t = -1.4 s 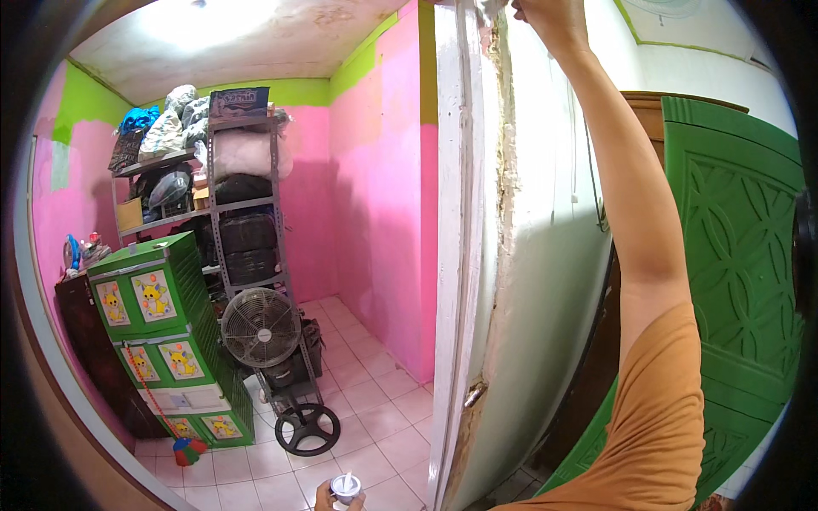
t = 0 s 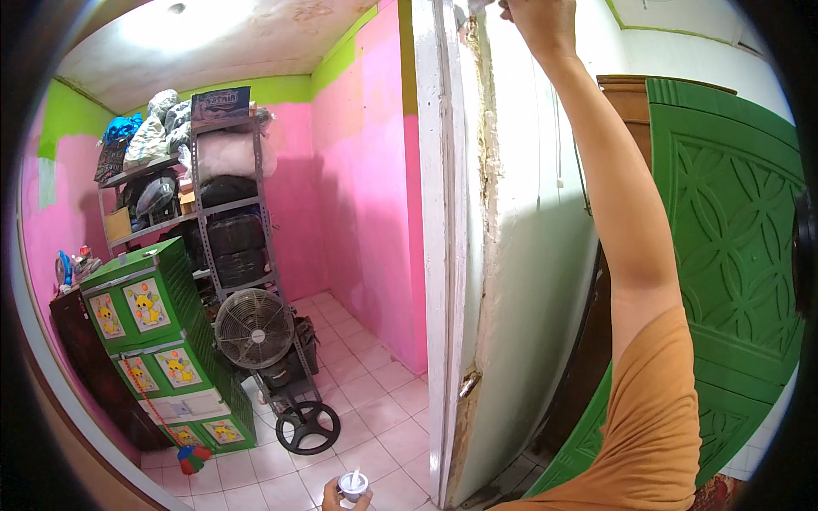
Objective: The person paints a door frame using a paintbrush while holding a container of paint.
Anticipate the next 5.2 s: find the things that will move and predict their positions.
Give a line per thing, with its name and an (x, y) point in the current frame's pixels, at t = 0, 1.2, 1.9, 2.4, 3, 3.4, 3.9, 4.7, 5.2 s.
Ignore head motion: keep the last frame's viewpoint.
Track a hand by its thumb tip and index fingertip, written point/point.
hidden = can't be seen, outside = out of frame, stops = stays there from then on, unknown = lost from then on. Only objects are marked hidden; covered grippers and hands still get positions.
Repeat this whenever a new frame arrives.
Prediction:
paintbrush with red-tipped handle: (483, 5) (487, 26) (492, 50) (504, 45) (535, 188) (540, 286) (505, 433) (482, 421) (483, 418)
small can of white paint: (353, 488) (360, 487) (365, 485) (365, 485) (372, 485) (396, 489) (407, 490) stops
left hand: (367, 494)/(346, 478) (375, 493)/(353, 477) (379, 491)/(358, 475) (378, 492)/(358, 475) (386, 496)/(363, 475) (408, 501)/(388, 479) (420, 501)/(400, 479) stops
right hand: outside (495, 3)/(507, 25) (495, 27)/(511, 50) (510, 22)/(523, 48) (524, 47)/(525, 74) (572, 276)/(564, 268) (516, 432)/(514, 427) (480, 429)/(489, 417) (478, 433)/(488, 420)

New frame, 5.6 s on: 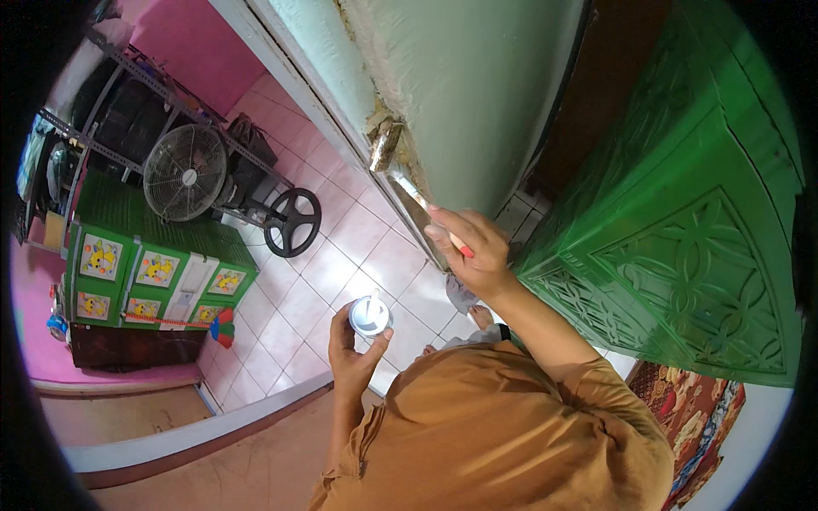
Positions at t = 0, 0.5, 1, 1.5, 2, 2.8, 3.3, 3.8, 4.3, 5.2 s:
paintbrush with red-tipped handle: (428, 208) (431, 224) (435, 209) (436, 212) (449, 221) (406, 285) (422, 269) (444, 256) (457, 220) (433, 218)
small can of white paint: (369, 317) (372, 316) (371, 314) (373, 314) (373, 305) (397, 290) (398, 284) (402, 273) (403, 250) (383, 279)
left hand: (390, 332)/(358, 304) (391, 331)/(360, 303) (390, 330)/(359, 302) (392, 328)/(362, 300) (392, 321)/(361, 291) (410, 308)/(379, 272) (413, 301)/(383, 266) (418, 290)/(388, 255) (420, 268)/(390, 236) (402, 293)/(373, 266)
right hand: (427, 234)/(434, 211) (428, 238)/(434, 216) (432, 231)/(440, 209) (433, 233)/(439, 211) (453, 233)/(456, 220) (400, 282)/(411, 279) (425, 258)/(430, 259) (474, 232)/(464, 245) (492, 210)/(475, 219) (439, 229)/(440, 217)

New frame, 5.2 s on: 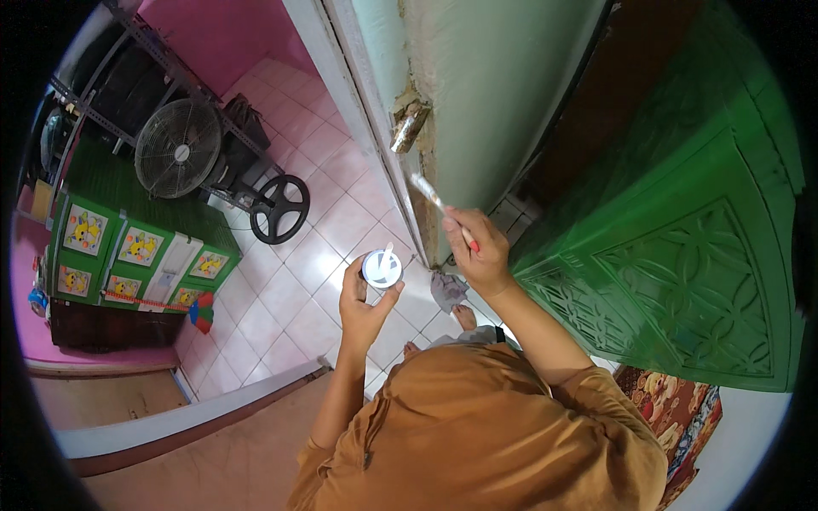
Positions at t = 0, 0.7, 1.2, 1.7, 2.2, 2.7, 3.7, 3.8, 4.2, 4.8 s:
paintbrush with red-tipped handle: (442, 208) (436, 207) (441, 213) (442, 224) (443, 210) (438, 202) (438, 195) (436, 216) (439, 221) (456, 270)
small can of white paint: (381, 270) (377, 279) (377, 284) (373, 303) (368, 324) (384, 338) (394, 329) (392, 326) (393, 313) (419, 279)
left hand: (399, 285)/(371, 255) (395, 296)/(367, 264) (395, 300)/(367, 269) (390, 319)/(364, 289) (383, 340)/(359, 311) (401, 350)/(376, 324) (407, 343)/(387, 313) (406, 341)/(386, 310) (406, 325)/(388, 297) (427, 290)/(413, 268)
right hand: (447, 220)/(450, 208) (440, 226)/(445, 213) (441, 227)/(447, 215) (445, 233)/(448, 225) (447, 227)/(452, 217) (440, 224)/(447, 213) (442, 223)/(448, 211) (440, 232)/(445, 220) (444, 235)/(447, 225) (469, 271)/(469, 267)

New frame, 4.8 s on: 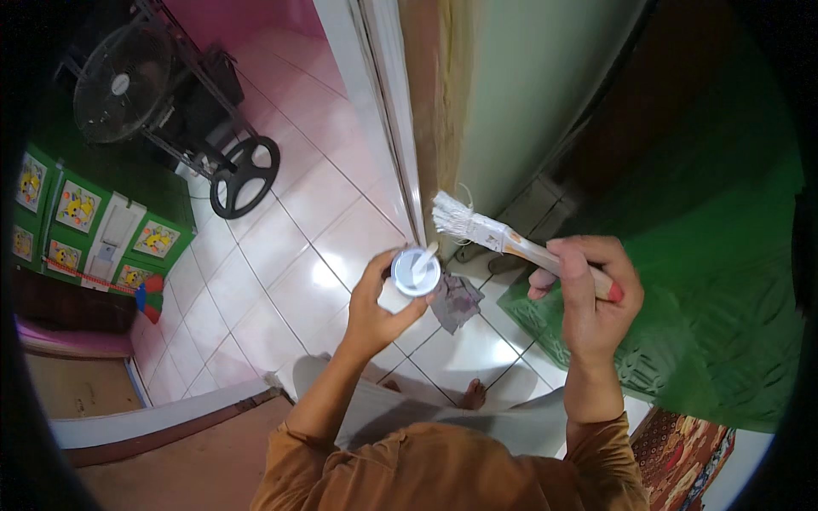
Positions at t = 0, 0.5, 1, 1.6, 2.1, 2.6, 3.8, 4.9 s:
paintbrush with red-tipped handle: (524, 248) (459, 288) (458, 280) (482, 264) (488, 205) (492, 169) (555, 33) (559, 21)
small can of white paint: (414, 273) (427, 287) (424, 290) (429, 272) (424, 256) (397, 294) (395, 309) (394, 312)
left hand: (428, 298)/(403, 250) (438, 307)/(423, 271) (432, 310)/(416, 274) (439, 293)/(422, 255) (437, 277)/(416, 241) (409, 309)/(391, 279) (407, 326)/(390, 295) (405, 328)/(388, 297)
right hand: (563, 253)/(561, 240) (459, 283)/(468, 283) (463, 263)/(467, 274) (513, 247)/(502, 256) (515, 203)/(506, 204) (507, 176)/(504, 169) (582, 67)/(566, 42) (585, 59)/(572, 41)

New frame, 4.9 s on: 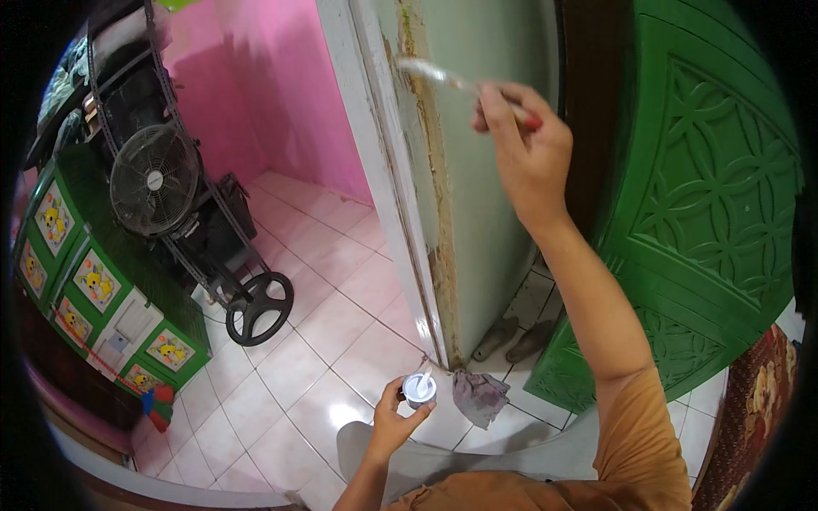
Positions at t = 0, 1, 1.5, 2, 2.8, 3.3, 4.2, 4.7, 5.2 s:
paintbrush with red-tipped handle: (467, 87) (454, 173) (470, 284) (467, 244) (467, 247) (462, 318) (479, 329) (455, 376) (470, 367)
small can of white paint: (419, 391) (419, 390) (418, 398) (419, 402) (419, 403) (419, 405) (421, 390) (436, 384) (438, 379)
left hand: (433, 404)/(411, 379) (434, 405)/(412, 380) (433, 410)/(412, 386) (433, 415)/(413, 390) (434, 416)/(413, 390) (432, 418)/(412, 393) (432, 403)/(412, 379) (446, 397)/(429, 372) (447, 394)/(430, 368)
right hand: (483, 98)/(479, 97) (463, 182)/(462, 172) (478, 286)/(477, 281) (472, 262)/(472, 249) (473, 269)/(474, 257) (466, 321)/(466, 315) (484, 335)/(485, 330) (465, 382)/(462, 373) (481, 363)/(478, 360)

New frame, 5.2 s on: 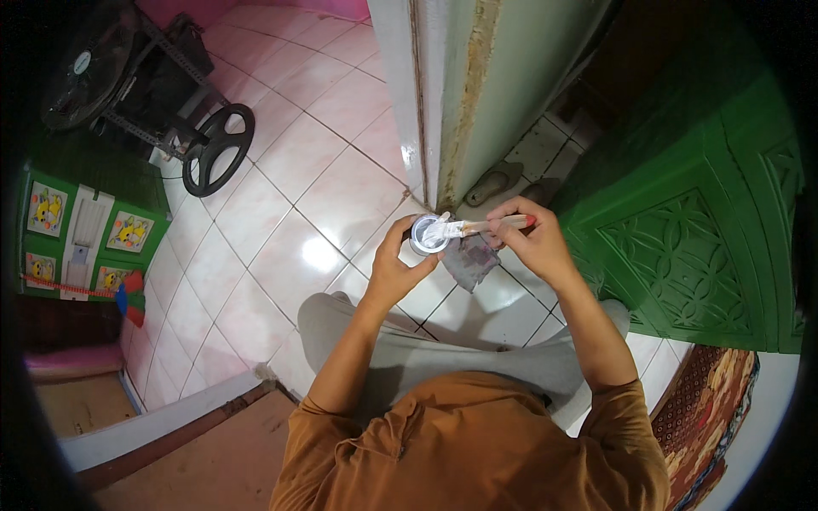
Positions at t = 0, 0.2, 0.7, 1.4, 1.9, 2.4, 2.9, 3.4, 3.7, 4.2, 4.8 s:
paintbrush with red-tipped handle: (478, 227) (484, 221) (493, 205) (498, 167) (510, 113) (476, 194) (486, 161) (472, 213) (440, 218) (456, 216) (464, 222)
small can of white paint: (428, 235) (431, 229) (433, 217) (391, 218) (388, 219) (385, 218) (385, 217) (403, 219) (416, 222) (421, 223) (426, 218)
left hand: (439, 257)/(419, 218) (442, 251)/(422, 213) (443, 236)/(424, 201) (405, 231)/(385, 205) (401, 231)/(381, 206) (398, 232)/(378, 206) (396, 230)/(378, 206) (411, 235)/(394, 204) (422, 240)/(411, 206) (429, 241)/(416, 208) (437, 233)/(421, 204)
right hand: (494, 226)/(491, 221) (504, 214)/(500, 213) (521, 197)/(510, 206) (521, 163)/(511, 169) (549, 121)/(522, 122) (494, 187)/(481, 193) (515, 165)/(494, 166) (488, 209)/(485, 210) (440, 223)/(448, 220) (468, 202)/(466, 213) (491, 210)/(479, 220)

